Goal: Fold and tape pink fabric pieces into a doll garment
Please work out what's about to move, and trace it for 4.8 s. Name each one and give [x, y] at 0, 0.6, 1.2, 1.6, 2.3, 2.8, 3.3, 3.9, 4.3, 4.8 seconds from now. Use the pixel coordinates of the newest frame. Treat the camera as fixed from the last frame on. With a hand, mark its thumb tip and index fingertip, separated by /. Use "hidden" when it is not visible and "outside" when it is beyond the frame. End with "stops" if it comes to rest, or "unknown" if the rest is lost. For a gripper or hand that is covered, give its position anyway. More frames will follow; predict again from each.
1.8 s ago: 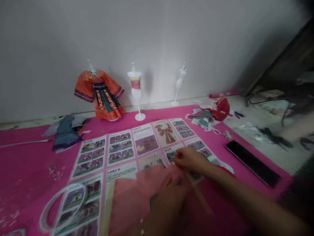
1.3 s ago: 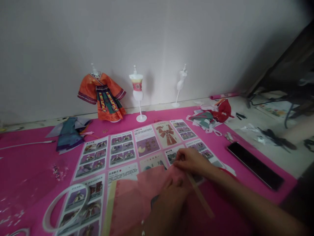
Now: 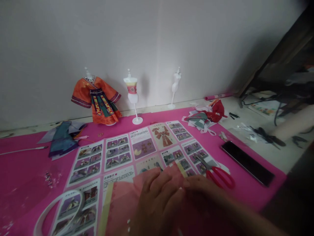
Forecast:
small white tape piece: [181, 188] [183, 191] [173, 180] [168, 173] [164, 172] stops
left hand: [180, 196]/[185, 193] [184, 202]/[187, 199] [161, 197]/[165, 191] [174, 200]/[174, 185] [176, 200]/[175, 190] [175, 201]/[173, 188] [174, 200]/[174, 189] [176, 200]/[175, 186] [173, 197]/[172, 187] [173, 198]/[172, 187]
right hand: [182, 184]/[190, 195] [184, 189]/[185, 192] [189, 182]/[187, 184] [172, 169]/[172, 173] [168, 169]/[168, 173] [168, 169]/[167, 172] [168, 169]/[167, 172] [168, 169]/[168, 172] [168, 169]/[168, 171] [169, 168]/[170, 166]

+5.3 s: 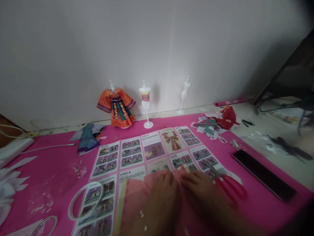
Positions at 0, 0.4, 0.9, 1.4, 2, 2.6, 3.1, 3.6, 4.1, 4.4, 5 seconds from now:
left hand: [174, 191]/[178, 191] [161, 172]/[164, 165] [150, 198]/[157, 189] [143, 203]/[150, 201] [130, 214]/[138, 213] [123, 234]/[128, 207] [125, 233]/[128, 208] [125, 231]/[128, 208] [126, 233]/[128, 206] [128, 235]/[128, 207] [129, 228]/[129, 205]
right hand: [188, 189]/[181, 188] [187, 181]/[179, 177] [182, 178]/[178, 175] [185, 214]/[185, 225] [153, 232]/outside outside outside outside outside outside unknown

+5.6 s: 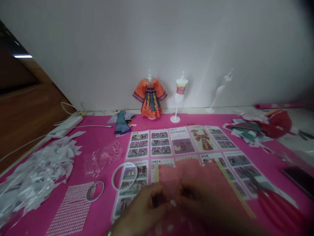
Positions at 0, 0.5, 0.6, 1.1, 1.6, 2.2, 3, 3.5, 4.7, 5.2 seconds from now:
small white tape piece: [173, 203] [166, 189] [166, 188] [163, 177] [161, 168] [158, 169] stops
left hand: [171, 206]/[167, 208] [161, 193]/[160, 195] [162, 193]/[161, 196] [161, 189]/[164, 192] [161, 190]/[166, 188] [162, 196]/[168, 178] stops
right hand: [182, 201]/[179, 205] [177, 187]/[173, 187] [176, 187]/[172, 189] [176, 182]/[174, 188] [168, 165]/[166, 169] [162, 164]/[161, 168] [162, 163]/[160, 167] [161, 163]/[160, 166] [161, 165]/[159, 166] [162, 162]/[162, 160]

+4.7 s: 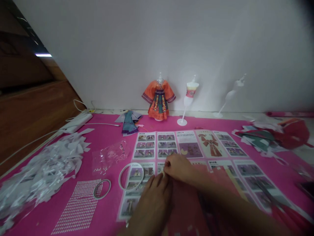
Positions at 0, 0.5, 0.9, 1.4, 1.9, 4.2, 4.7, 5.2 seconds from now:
small white tape piece: [177, 234] [177, 234] [177, 234] [177, 234] [177, 234] hidden [172, 170] [174, 168]
left hand: [169, 199]/[175, 182] [170, 201]/[176, 184] [170, 200]/[175, 186] [171, 199]/[175, 185] [174, 210]/[175, 184] [175, 214]/[176, 184] [177, 227]/[175, 185] [177, 215]/[174, 185]

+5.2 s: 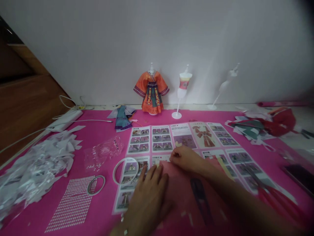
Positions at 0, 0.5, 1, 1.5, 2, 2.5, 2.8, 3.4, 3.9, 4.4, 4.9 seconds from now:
left hand: [172, 204]/[168, 177] [173, 204]/[173, 177] [174, 202]/[172, 177] [172, 204]/[172, 176] [171, 204]/[172, 176] [171, 204]/[172, 176] [170, 204]/[171, 176] [171, 203]/[171, 177] [168, 194]/[173, 177] [174, 207]/[186, 197] [173, 208]/[187, 198]
right hand: [173, 158]/[172, 162] [170, 160]/[170, 164] [169, 160]/[169, 164] [168, 160]/[168, 163] [168, 160]/[168, 161] [170, 159]/[170, 156] [168, 159]/[169, 155] [167, 159]/[169, 156] [192, 192]/[190, 200] [192, 209]/[189, 217] [188, 210]/[185, 213]

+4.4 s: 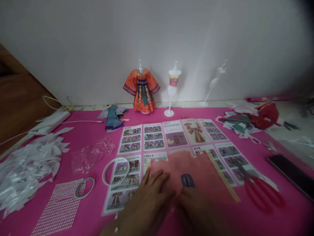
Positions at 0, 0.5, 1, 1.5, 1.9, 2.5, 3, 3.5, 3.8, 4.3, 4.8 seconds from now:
small white tape piece: [173, 209] [173, 209] [172, 192] [171, 176] [171, 166] [163, 162] stops
left hand: [164, 204]/[177, 194] [163, 205]/[177, 194] [164, 203]/[176, 194] [162, 206]/[177, 194] [163, 204]/[176, 188] [161, 203]/[172, 184] stops
right hand: [183, 205]/[180, 212] [179, 206]/[177, 209] [182, 206]/[177, 213] [186, 190]/[185, 194] [176, 164]/[175, 167] [169, 160]/[169, 165] [170, 160]/[173, 167] [170, 161]/[169, 165] [170, 160]/[170, 164] [170, 160]/[170, 164] [170, 160]/[169, 160]

